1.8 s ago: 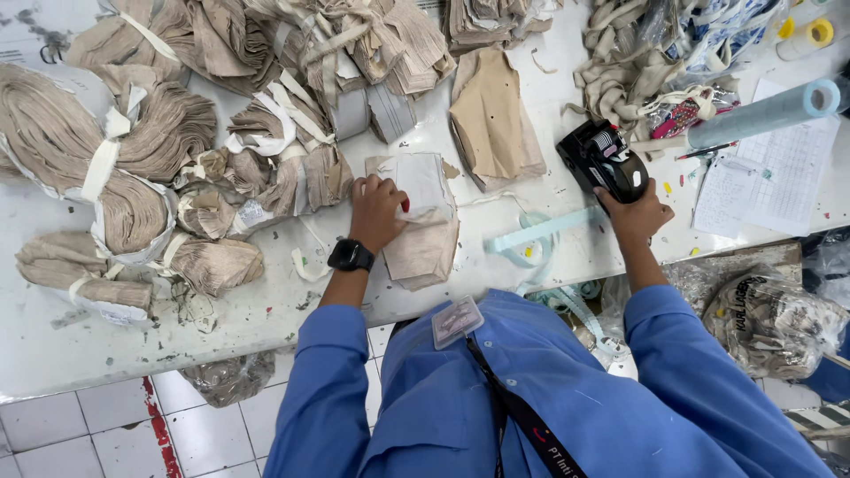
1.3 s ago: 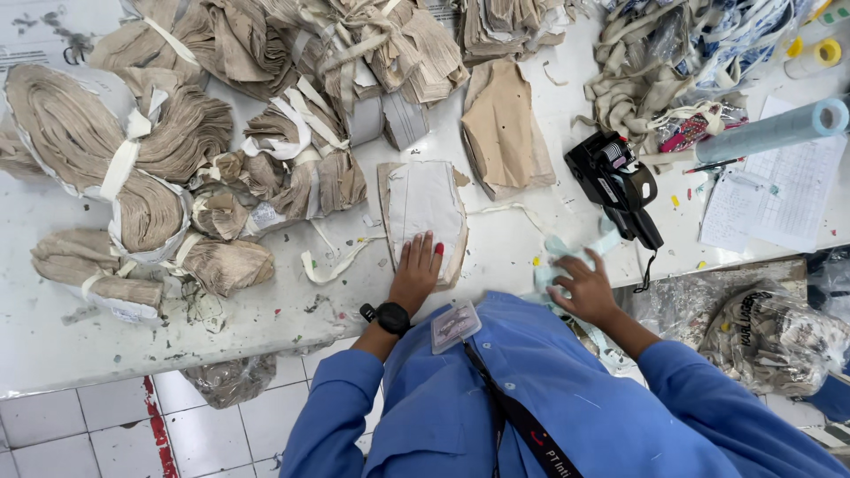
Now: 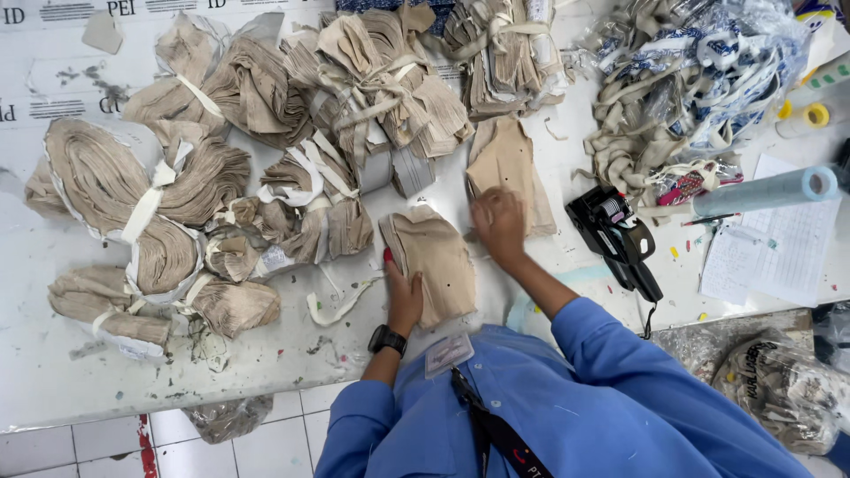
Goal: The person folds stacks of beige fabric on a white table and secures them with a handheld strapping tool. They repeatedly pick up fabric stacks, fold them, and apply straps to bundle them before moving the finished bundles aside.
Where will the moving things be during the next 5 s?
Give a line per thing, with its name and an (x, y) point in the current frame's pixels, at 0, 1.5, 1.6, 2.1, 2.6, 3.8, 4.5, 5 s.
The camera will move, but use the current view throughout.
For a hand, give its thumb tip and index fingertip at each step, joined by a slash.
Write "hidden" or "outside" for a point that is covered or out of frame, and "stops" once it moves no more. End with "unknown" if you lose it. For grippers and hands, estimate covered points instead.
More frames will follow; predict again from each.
tan fabric stack: (509, 177) (437, 256) stops
cream fabric tie strip: (356, 295) (361, 299) (346, 302) (426, 298) (407, 288) (395, 286) (341, 306) (346, 304)
left hand: (417, 270)/(389, 255) (344, 269)/(344, 257) (347, 244)/(345, 225) (440, 282)/(389, 263) (408, 269)/(406, 280) (443, 263)/(445, 241) (339, 245)/(350, 255) (382, 250)/(398, 218)
right hand: (476, 204)/(479, 201) (508, 248)/(515, 264) (492, 242)/(497, 261) (431, 251)/(423, 279) (441, 224)/(426, 250) (455, 237)/(436, 237) (512, 268)/(518, 282) (406, 257)/(409, 274)

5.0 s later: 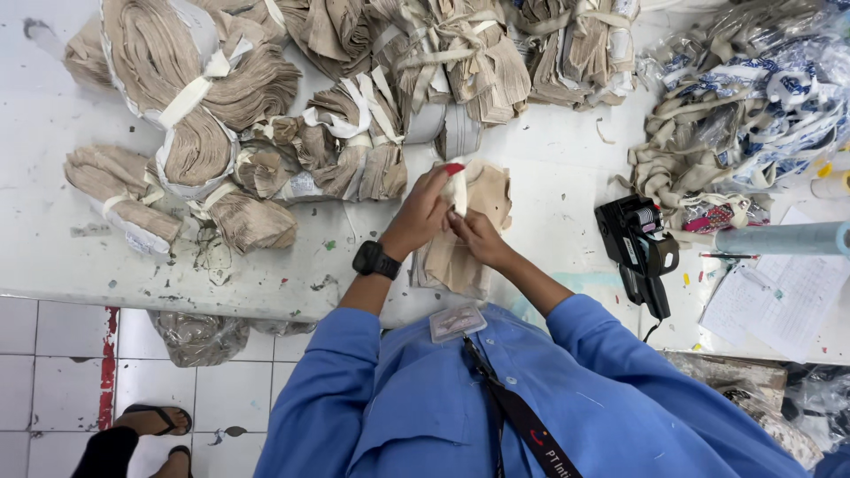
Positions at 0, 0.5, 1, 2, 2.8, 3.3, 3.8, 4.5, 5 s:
beige fabric stack with white paper sheet: (454, 234) (454, 234) (463, 230) (470, 236) (486, 240) (478, 241) (536, 215) (593, 141) (593, 141)
tan fabric stack: (467, 228) (467, 228) (471, 223) (479, 228) (492, 234) (487, 236) (543, 212) (595, 141) (595, 141)
cream fabric tie strip: (460, 197) (463, 220) (459, 221) (472, 218) (468, 250) (475, 243) (523, 217) (585, 118) (585, 118)
left hand: (437, 194)/(462, 165) (447, 213)/(445, 210) (443, 207)/(444, 208) (436, 217)/(437, 222) (463, 268)/(459, 259) (471, 232)/(470, 216) (539, 218)/(524, 173) (591, 239)/(592, 225) (626, 244)/(626, 233)
right hand: (448, 213)/(445, 232) (461, 215)/(464, 241) (453, 212)/(443, 200) (480, 203)/(457, 214) (473, 248)/(472, 242) (487, 241)/(490, 249) (545, 206)/(537, 214) (672, 205)/(666, 199) (673, 220)/(667, 204)

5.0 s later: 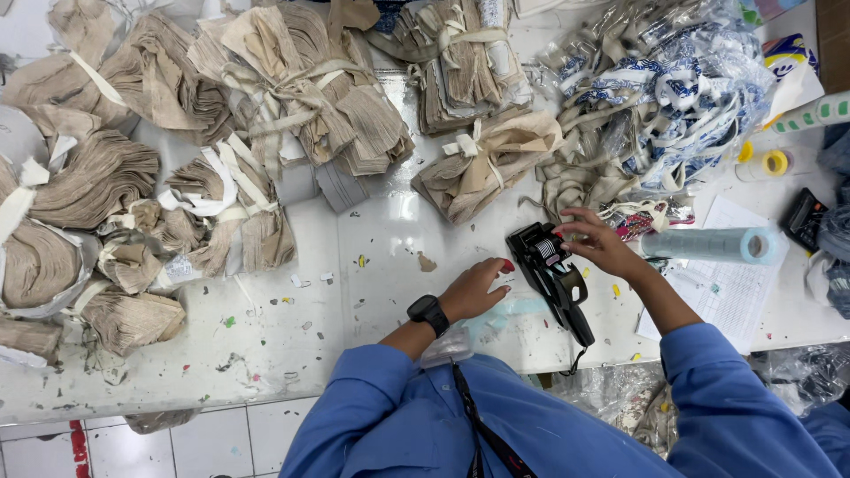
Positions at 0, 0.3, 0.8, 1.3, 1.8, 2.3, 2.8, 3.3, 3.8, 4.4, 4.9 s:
black handheld label gun: (550, 278) (550, 278) (549, 275) (547, 278) (541, 286) (436, 340) (405, 367) (422, 341) (321, 338) (369, 309) (370, 377)
light blue label backing tape: (505, 311) (505, 311) (505, 311) (505, 311) (505, 311) (422, 358) (390, 378) (411, 364) (389, 347) (361, 326) (361, 326)
narrow tied beige fabric bundle: (248, 173) (248, 173) (248, 173) (245, 171) (343, 286) (339, 299) (335, 300) (339, 298) (436, 262) (486, 217) (486, 217)
tied beige fabric bundle with grey paper: (252, 240) (252, 240) (252, 240) (252, 240) (252, 240) (252, 240) (252, 240) (252, 240) (252, 240) (268, 273) (324, 285)
left hand: (507, 287)/(511, 272) (493, 290)/(496, 274) (455, 292)/(458, 275) (279, 242)/(243, 223) (343, 345)/(321, 321) (337, 357)/(323, 334) (327, 364)/(312, 339) (345, 364)/(317, 334) (333, 369)/(340, 297) (239, 315)/(228, 284) (303, 354)/(303, 351)
right hand: (563, 247)/(556, 230) (570, 243)/(565, 230) (568, 227)/(561, 228) (564, 229)/(566, 221) (526, 333)/(540, 316) (450, 381)/(465, 377) (432, 398)/(431, 372) (448, 375)/(463, 369) (397, 283)/(426, 252) (399, 338)/(419, 334) (411, 397)/(420, 391)

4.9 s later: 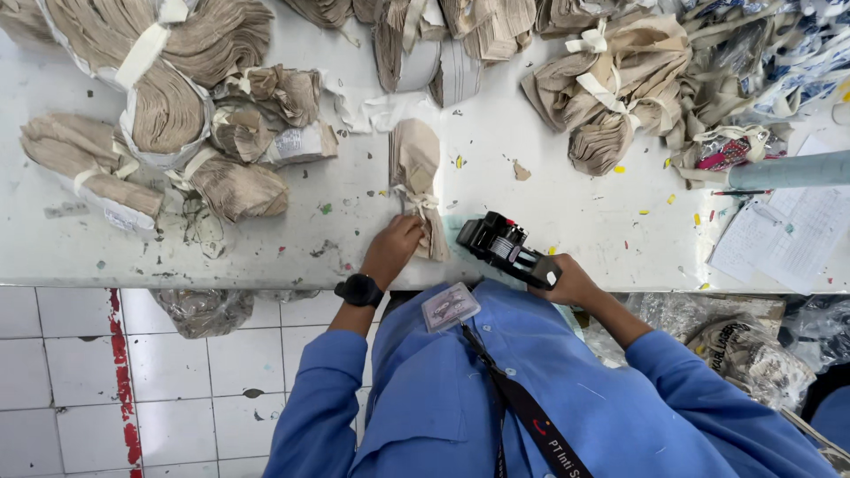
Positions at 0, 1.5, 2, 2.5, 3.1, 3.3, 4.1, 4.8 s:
black handheld label gun: (507, 251) (500, 226) (491, 199) (504, 196) (504, 188) (503, 189) (510, 197) (535, 235)
tied beige fabric bundle with grey paper: (417, 187) (627, 124) (649, 156) stops
small beige fabric bundle with white label: (299, 143) (299, 143) (365, 182) (368, 189) hidden hidden (300, 203) (300, 203)
small tied beige fabric bundle: (279, 92) (279, 92) (279, 92) (279, 92) (307, 99) (342, 118) (349, 128) (437, 189)
small tied beige fabric bundle: (240, 133) (240, 133) (240, 133) (240, 133) (240, 133) (240, 133) (326, 173) (353, 208)
left hand: (420, 236)/(420, 234) (528, 170)/(524, 109) (390, 169)/(364, 151) (381, 188)/(361, 172) (342, 101)/(348, 89) (353, 106)/(342, 85) (370, 176)/(366, 165) (457, 222)/(452, 230)
right hand: (524, 285)/(531, 282) (496, 255)/(515, 250) (498, 242)/(514, 240) (515, 240)/(536, 242) (516, 231)/(533, 234) (515, 233)/(531, 235) (509, 239)/(529, 235) (528, 274)/(547, 268)

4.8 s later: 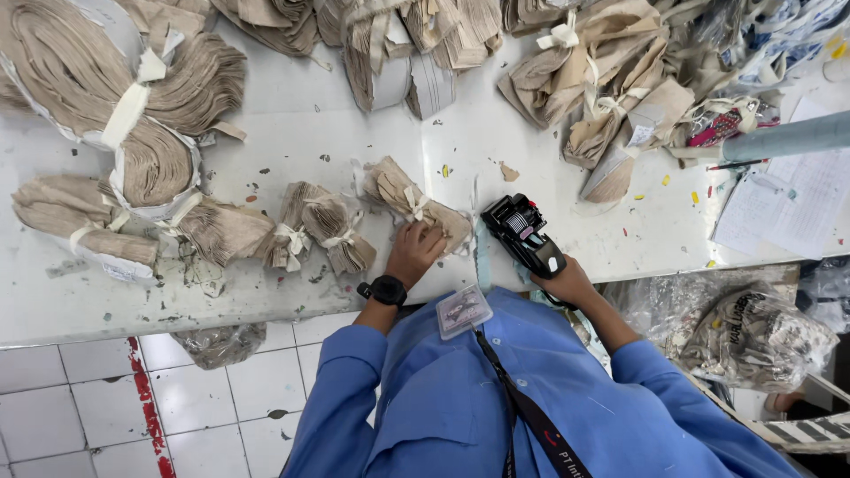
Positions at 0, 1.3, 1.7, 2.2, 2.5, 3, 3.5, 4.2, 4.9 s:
black handheld label gun: (522, 236) (520, 237) (519, 237) (521, 236) (529, 234) (521, 257) (513, 255) (559, 202) (549, 214)
light blue label backing tape: (482, 256) (482, 256) (482, 256) (482, 256) (482, 256) (522, 225) (522, 225) (516, 245) (522, 257)
small tied beige fabric bundle: (416, 204) (436, 206) (421, 203) (421, 202) (427, 207) (432, 198) (432, 196) (418, 212) (189, 290)
left hand: (442, 233)/(437, 242) (429, 213)/(433, 213) (428, 239)/(420, 242) (434, 249)/(425, 252) (469, 248)/(459, 240) (462, 232)/(467, 227) (465, 244)/(471, 217) (460, 242)/(427, 230) (213, 322)/(176, 309)
right hand: (521, 274)/(541, 265) (518, 271)/(536, 262) (521, 267)/(539, 264) (521, 269)/(540, 267) (536, 267)/(556, 274) (539, 292)/(543, 275) (524, 288)/(531, 276) (552, 236)/(581, 221) (444, 266)/(443, 229)

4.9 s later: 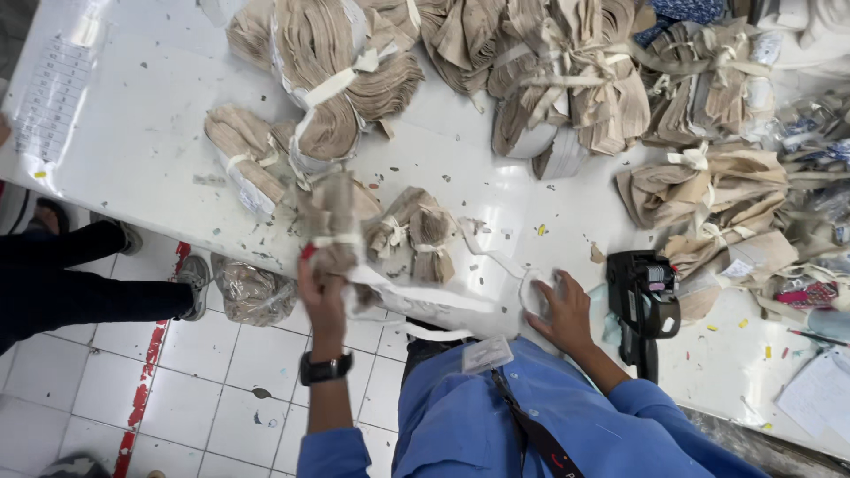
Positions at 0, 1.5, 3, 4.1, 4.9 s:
black handheld label gun: (643, 305) (639, 304) (628, 298) (618, 294) (616, 268)
small tied beige fabric bundle: (337, 236) (178, 185) stops
long beige fabric bundle with white paper: (248, 162) (523, 309) (537, 308) (788, 246) (776, 192)
large folded beige fabric bundle: (335, 80) (335, 80) (335, 80) (335, 80) (256, 21)
left hand: (339, 270)/(315, 247) (537, 323)/(515, 313) (555, 327)/(528, 304) (480, 248)/(466, 228) (220, 51)/(201, 16)
right hand: (524, 312)/(535, 281) (622, 337)/(637, 341) (620, 329)/(639, 349) (716, 268)/(772, 263) (603, 262)/(665, 259)

